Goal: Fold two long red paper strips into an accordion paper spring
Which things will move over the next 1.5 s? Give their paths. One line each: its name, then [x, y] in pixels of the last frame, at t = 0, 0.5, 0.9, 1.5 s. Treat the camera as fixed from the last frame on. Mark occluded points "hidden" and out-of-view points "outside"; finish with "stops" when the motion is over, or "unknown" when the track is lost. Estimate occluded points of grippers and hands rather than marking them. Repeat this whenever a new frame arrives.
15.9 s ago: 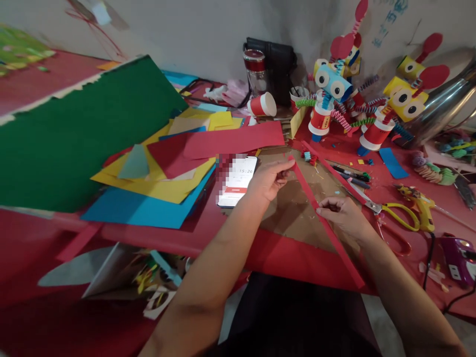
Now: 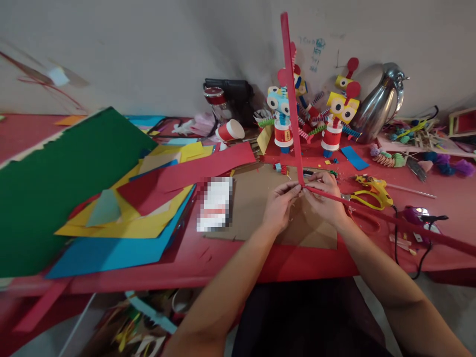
long red paper strip: [387, 217] [374, 146] [390, 148] [380, 140]
long red paper strip: [292, 100] [259, 137] [238, 150] [239, 162]

